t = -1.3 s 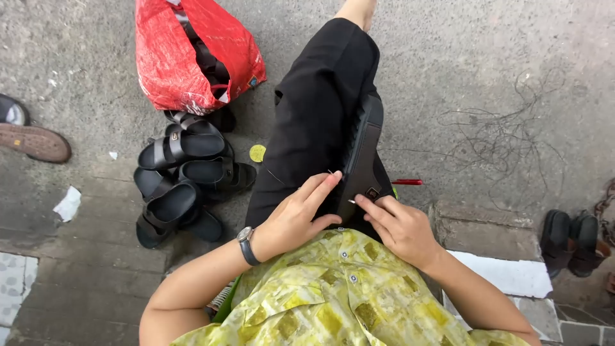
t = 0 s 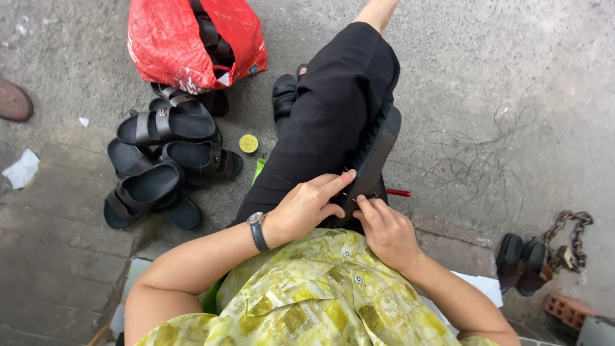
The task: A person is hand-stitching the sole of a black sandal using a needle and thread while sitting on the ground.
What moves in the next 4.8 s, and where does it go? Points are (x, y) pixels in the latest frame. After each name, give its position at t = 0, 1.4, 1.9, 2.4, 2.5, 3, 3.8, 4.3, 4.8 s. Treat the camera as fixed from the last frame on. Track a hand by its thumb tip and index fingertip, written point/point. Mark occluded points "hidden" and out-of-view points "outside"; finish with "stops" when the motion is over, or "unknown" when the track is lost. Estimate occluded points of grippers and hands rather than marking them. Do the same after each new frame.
black sandal with brown strap: (371, 161) (370, 158) (375, 159) (374, 159) (373, 160) (376, 162) (366, 164) (389, 146) (390, 140)
stitching awl needle: (361, 202) (364, 208) (365, 214) (365, 220) (372, 218) (411, 205) (479, 182) (388, 228) (397, 229)
thin black thread: (286, 182) (275, 207) (280, 202) (287, 198) (288, 198) (284, 196) (276, 200) hidden hidden
left hand: (346, 212)/(354, 169) (350, 229)/(356, 230) (363, 216)/(357, 197) (355, 222)/(345, 229) (354, 220)/(343, 228) (356, 218)/(342, 226) (343, 228)/(315, 207) (377, 173)/(387, 191) (381, 154)/(384, 184)
right hand: (357, 214)/(358, 195) (368, 218)/(362, 202) (391, 223)/(383, 221) (374, 230)/(366, 219) (395, 238)/(388, 233) (447, 218)/(448, 214) (473, 198)/(465, 181) (375, 230)/(370, 210) (387, 223)/(373, 215)

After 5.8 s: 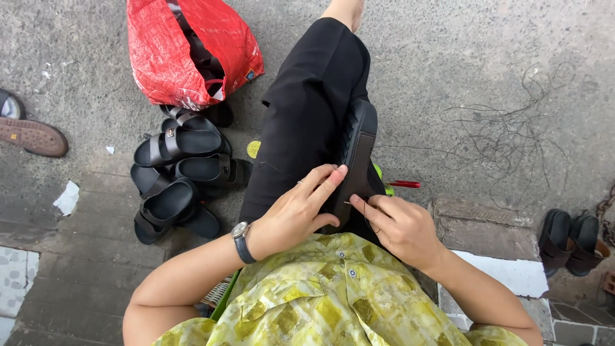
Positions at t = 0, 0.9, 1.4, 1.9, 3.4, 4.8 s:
black sandal with brown strap: (354, 161) (355, 164) (358, 163) (350, 161) (354, 160) (338, 167)
thin black thread: (277, 171) (269, 172) (257, 197) (268, 204) hidden hidden
left hand: (340, 222)/(345, 164) (333, 213)/(317, 201) (333, 214)/(333, 195) (340, 222)/(340, 223) (345, 226)/(314, 202) (334, 232)/(337, 181)
right hand: (373, 212)/(353, 195) (358, 213)/(360, 198) (363, 215)/(354, 202) (367, 220)/(363, 209) (405, 285)/(404, 253) (333, 203)/(352, 162)

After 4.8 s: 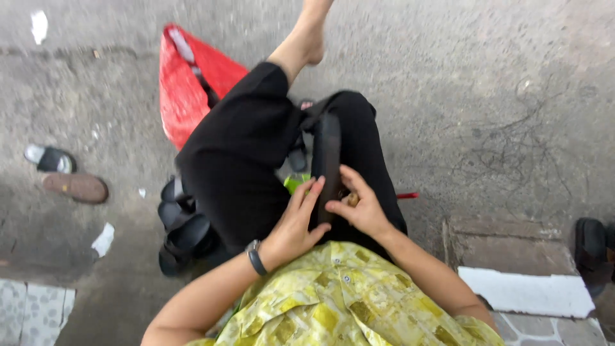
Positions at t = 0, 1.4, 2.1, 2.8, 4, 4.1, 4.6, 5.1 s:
black sandal with brown strap: (326, 168) (337, 166) (335, 165) (338, 165) (329, 166) (329, 165) (333, 166) (330, 158)
stitching awl needle: (352, 199) (359, 208) (357, 204) (345, 201) (364, 205) (366, 205) (365, 212) (365, 219)
thin black thread: hidden (270, 185) (268, 191) (267, 196) (263, 212) (268, 212) (259, 211) (264, 198)
left hand: (327, 227)/(323, 177) (326, 209)/(324, 179) (328, 214)/(324, 169) (324, 207)/(314, 205) (324, 220)/(321, 223) (327, 219)/(322, 223) (332, 224)/(321, 200) (313, 168)/(334, 177)
right hand: (326, 203)/(341, 165) (363, 216)/(349, 200) (364, 210)/(339, 195) (347, 211)/(349, 198) (402, 206)/(406, 199) (373, 215)/(369, 205) (456, 159)/(459, 151) (353, 218)/(345, 211)

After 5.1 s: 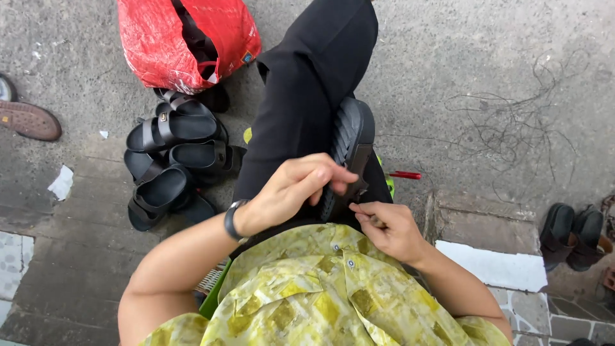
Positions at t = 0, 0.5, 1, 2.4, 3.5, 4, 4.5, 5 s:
stitching awl needle: (374, 220) (400, 174) (365, 194) (344, 185) hidden hidden (409, 191) (360, 214)
thin black thread: (259, 187) (268, 173) (278, 158) (261, 153) (245, 190) (250, 188) (255, 190) (259, 191)
left hand: (328, 168)/(352, 180) (322, 165)/(330, 147) (343, 207)/(341, 157) (335, 204)/(342, 158) (327, 202)/(320, 180) (329, 203)/(322, 176) (340, 210)/(346, 195) (333, 216)/(331, 212)
right hand: (359, 216)/(352, 209) (411, 191)/(407, 175) (368, 203)/(349, 186) (357, 194)/(344, 180) (354, 179)/(351, 164) (363, 178)/(356, 162) (398, 212)/(374, 190) (380, 215)/(376, 208)

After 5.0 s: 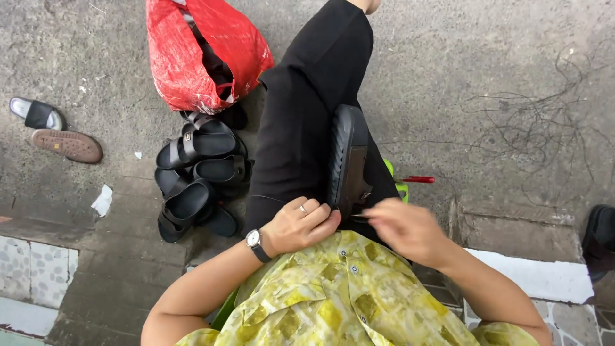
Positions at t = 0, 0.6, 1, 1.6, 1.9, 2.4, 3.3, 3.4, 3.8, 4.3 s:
black sandal with brown strap: (349, 163) (350, 161) (351, 156) (350, 161) (350, 157) (349, 156) (347, 155) (349, 153) (341, 152) (331, 157)
stitching awl needle: (366, 217) (369, 217) (373, 205) (376, 195) (367, 190) (359, 190) (356, 188) (358, 188) (348, 186) (354, 195)
thin black thread: (269, 198) hidden hidden hidden hidden (260, 196) (261, 200) (261, 200) (258, 200) (246, 211)
left hand: (338, 219)/(337, 216) (334, 194)/(350, 204) (324, 136)/(345, 158) (339, 197)/(340, 157) (344, 198)/(342, 151) (335, 214)/(332, 209) (344, 202)/(325, 176) (345, 203)/(327, 173) (340, 210)/(322, 183) (325, 221)/(331, 218)
right hand: (387, 217)/(381, 211) (363, 216)/(358, 204) (362, 203)/(354, 199) (377, 201)/(355, 185) (372, 200)/(353, 182) (359, 197)/(362, 180) (363, 198)/(353, 183) (366, 199)/(357, 184) (354, 198)/(351, 180) (357, 200)/(353, 186)

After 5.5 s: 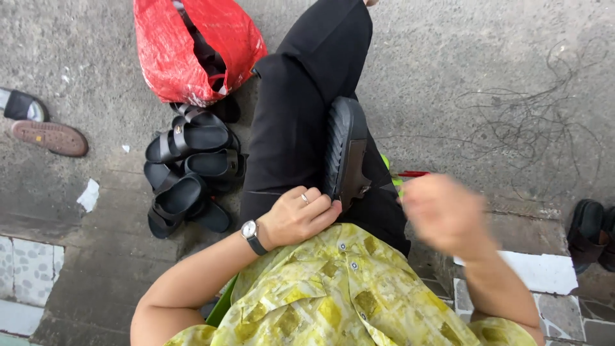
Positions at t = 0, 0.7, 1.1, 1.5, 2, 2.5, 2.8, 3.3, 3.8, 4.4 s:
stitching awl needle: (397, 191) (362, 194) (509, 217) (371, 209) (378, 187) (373, 184) (353, 180) (356, 184) (411, 183) (367, 194)
thin black thread: (263, 193) (263, 193) hidden hidden hidden (267, 170) (261, 175) (250, 183) (258, 193) (257, 193)
left hand: (337, 207)/(333, 207) (337, 206)/(329, 212) (335, 206)/(327, 188) (327, 180)/(345, 190) (295, 105)/(285, 102) (342, 193)/(341, 144) (344, 198)/(347, 145) (328, 191)/(338, 187) (344, 194)/(335, 157) (337, 200)/(333, 205)
right hand: (407, 200)/(403, 198) (369, 202)/(362, 188) (555, 235)/(568, 192) (360, 204)/(357, 200) (378, 191)/(358, 175) (379, 194)/(357, 174) (359, 187)/(353, 174) (361, 188)/(357, 173) (416, 195)/(390, 174) (374, 205)/(364, 191)

